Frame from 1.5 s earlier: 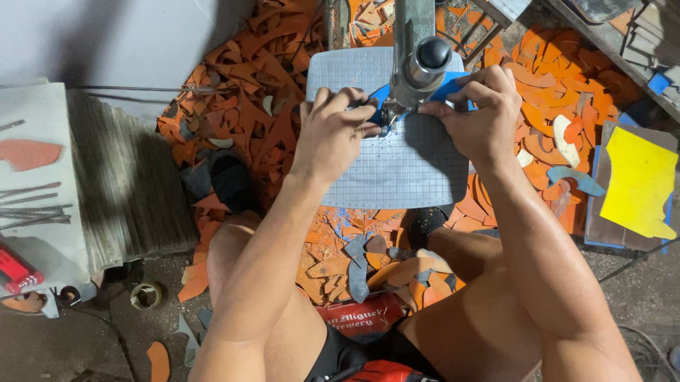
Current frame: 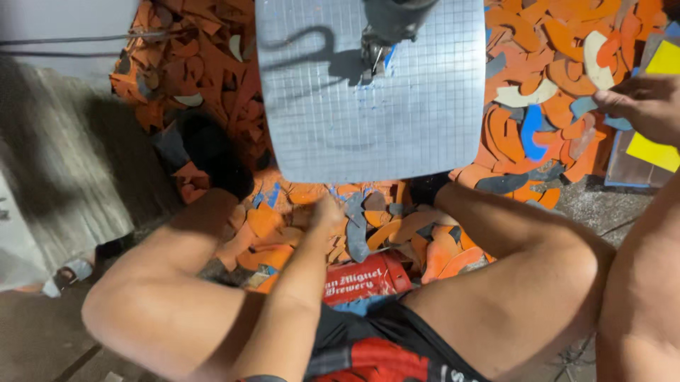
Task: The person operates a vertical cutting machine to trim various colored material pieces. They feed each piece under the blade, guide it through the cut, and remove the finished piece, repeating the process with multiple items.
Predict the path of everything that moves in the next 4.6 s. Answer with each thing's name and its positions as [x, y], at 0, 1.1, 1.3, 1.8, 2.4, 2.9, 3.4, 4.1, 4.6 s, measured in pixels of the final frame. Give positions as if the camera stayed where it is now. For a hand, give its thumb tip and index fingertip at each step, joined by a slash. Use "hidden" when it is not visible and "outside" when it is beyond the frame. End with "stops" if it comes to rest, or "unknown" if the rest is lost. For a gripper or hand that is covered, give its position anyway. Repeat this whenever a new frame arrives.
dark gray curved piece: [356, 226] [357, 219] [366, 252] [367, 149] [382, 101] [380, 94] stops
left hand: [349, 204]/[338, 201] [362, 234]/[353, 231] [361, 260]/[354, 263] [371, 225]/[357, 210] [344, 140]/[339, 112] [347, 133]/[340, 106] [327, 107]/[344, 97] [366, 130]/[334, 78] [367, 136]/[349, 83]
right hand: [594, 97]/[603, 103] [572, 100]/[587, 103] [561, 128]/[575, 126] [427, 168]/[409, 138] [431, 114]/[418, 82] [432, 105]/[422, 71] [437, 108]/[417, 77] [396, 121]/[406, 88] [392, 126]/[406, 96]

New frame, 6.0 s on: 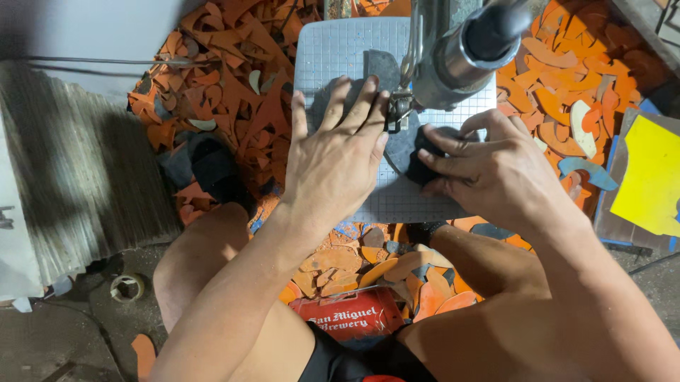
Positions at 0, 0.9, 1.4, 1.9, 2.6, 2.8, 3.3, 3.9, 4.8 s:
dark gray curved piece: [402, 143] [396, 144] [398, 141] [402, 146] [400, 141] [399, 144] [398, 139] [394, 125] [391, 112]
left hand: [382, 135]/[381, 98] [379, 119]/[380, 109] [385, 158]/[379, 115] [385, 154]/[384, 115] [379, 148]/[380, 121] [371, 159]/[377, 123] [377, 157]/[381, 119] [367, 138]/[384, 119] [371, 119]/[381, 116]
right hand: [441, 190]/[425, 155] [394, 182]/[405, 150] [401, 190]/[402, 153] [413, 174]/[427, 121] [403, 167]/[416, 114] [400, 168]/[416, 116] [400, 158]/[420, 114] [426, 146]/[422, 117] [424, 133]/[426, 116]

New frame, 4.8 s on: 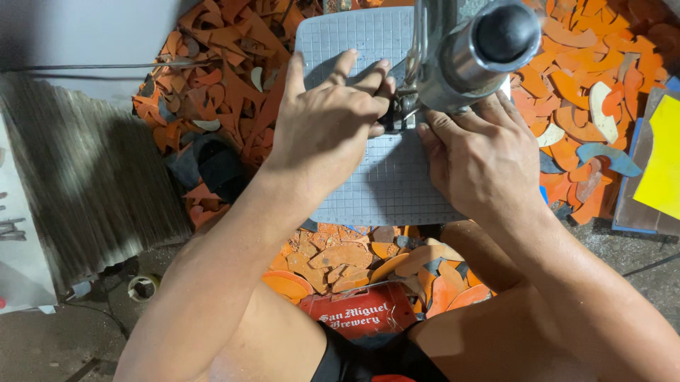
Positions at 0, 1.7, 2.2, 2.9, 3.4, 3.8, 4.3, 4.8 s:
dark gray curved piece: [395, 106] [550, 133] stops
orange curved piece: [342, 256] [342, 256] [342, 256] [388, 277] [441, 171] [422, 154] [418, 145] [416, 143]
left hand: [371, 116]/[382, 112] [313, 193]/[306, 191] [332, 260]/[325, 243] [354, 285]/[355, 279] [392, 205]/[392, 157] [383, 182]/[380, 155] [384, 172]/[380, 144] [377, 163]/[376, 137]

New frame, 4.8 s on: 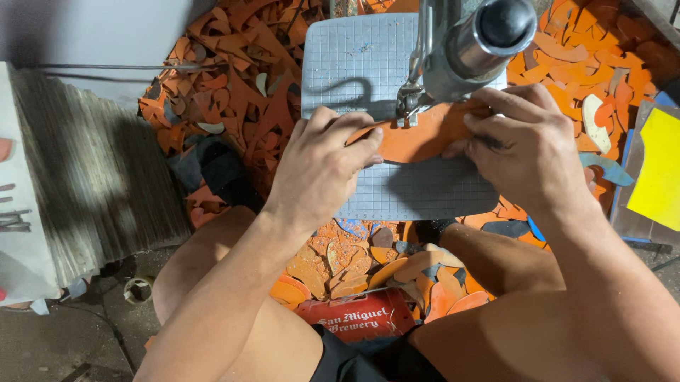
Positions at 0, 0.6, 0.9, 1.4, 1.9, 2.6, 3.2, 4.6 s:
orange curved piece: [416, 136] [414, 133] [411, 132] [404, 131] [407, 132] [408, 129] [404, 123] [395, 123]
left hand: [379, 161]/[378, 135] [368, 145]/[371, 132] [365, 133]/[370, 116] [357, 116]/[363, 98] [392, 178]/[375, 127] [402, 169]/[380, 119] [408, 157]/[374, 100] [387, 109]/[391, 64]
right hand: [474, 148]/[470, 121] [450, 150]/[463, 129] [442, 149]/[460, 136] [415, 159]/[443, 140] [420, 168]/[439, 142] [448, 177]/[440, 154] [420, 183]/[428, 153] [382, 171]/[403, 131]

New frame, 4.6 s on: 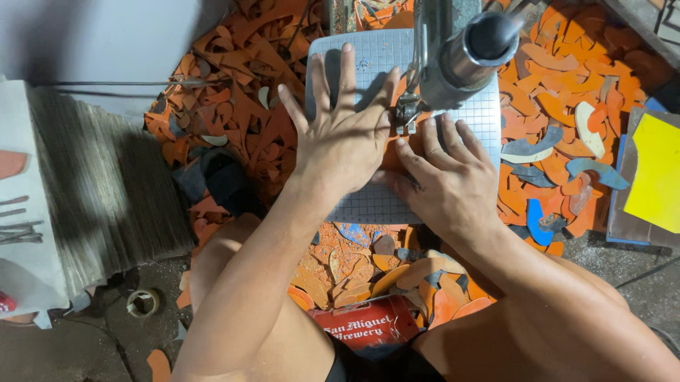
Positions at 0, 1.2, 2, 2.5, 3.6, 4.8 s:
orange curved piece: [397, 133] [402, 133] [400, 123] [399, 112] [399, 93] [294, 89]
left hand: [389, 119]/[392, 76] [397, 158]/[390, 122] [389, 141]/[390, 111] [391, 134]/[388, 130] [383, 118]/[392, 118] [281, 113]/[253, 91]
right hand: [385, 179]/[404, 141] [416, 158]/[432, 118] [425, 140]/[434, 113] [426, 137]/[436, 112] [423, 129]/[438, 116] [490, 66]/[496, 60]

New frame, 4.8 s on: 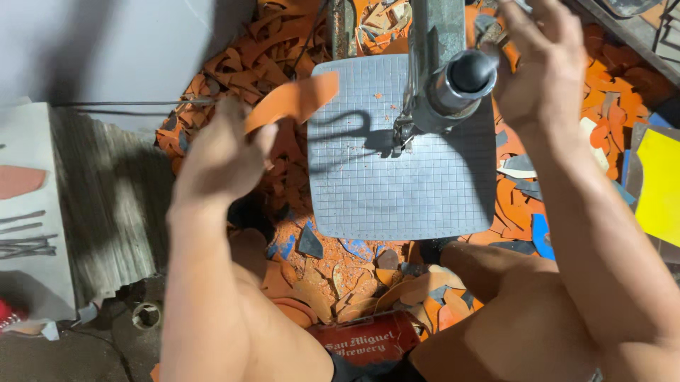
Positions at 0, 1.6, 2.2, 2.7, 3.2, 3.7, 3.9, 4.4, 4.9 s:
orange curved piece: [292, 101] [533, 153] [533, 153] hidden hidden hidden hidden hidden hidden
brown curved piece: hidden hidden [442, 271] [413, 169] [412, 164] [431, 165] [429, 163] [416, 155] [411, 154]
left hand: [277, 126]/[251, 104] [380, 261]/[372, 250] [439, 281]/[429, 231] [378, 210]/[375, 184] [381, 200]/[379, 176] [390, 199]/[384, 184] [389, 199]/[387, 174] [383, 189]/[381, 171] [381, 184]/[376, 169]
right hand: [479, 77]/[485, 72] [618, 216]/[625, 212] [454, 269]/[437, 252] [452, 179]/[454, 146] [446, 178]/[451, 140] [478, 171]/[493, 132] [476, 173]/[485, 130] [454, 169]/[455, 137] [452, 166]/[453, 133]

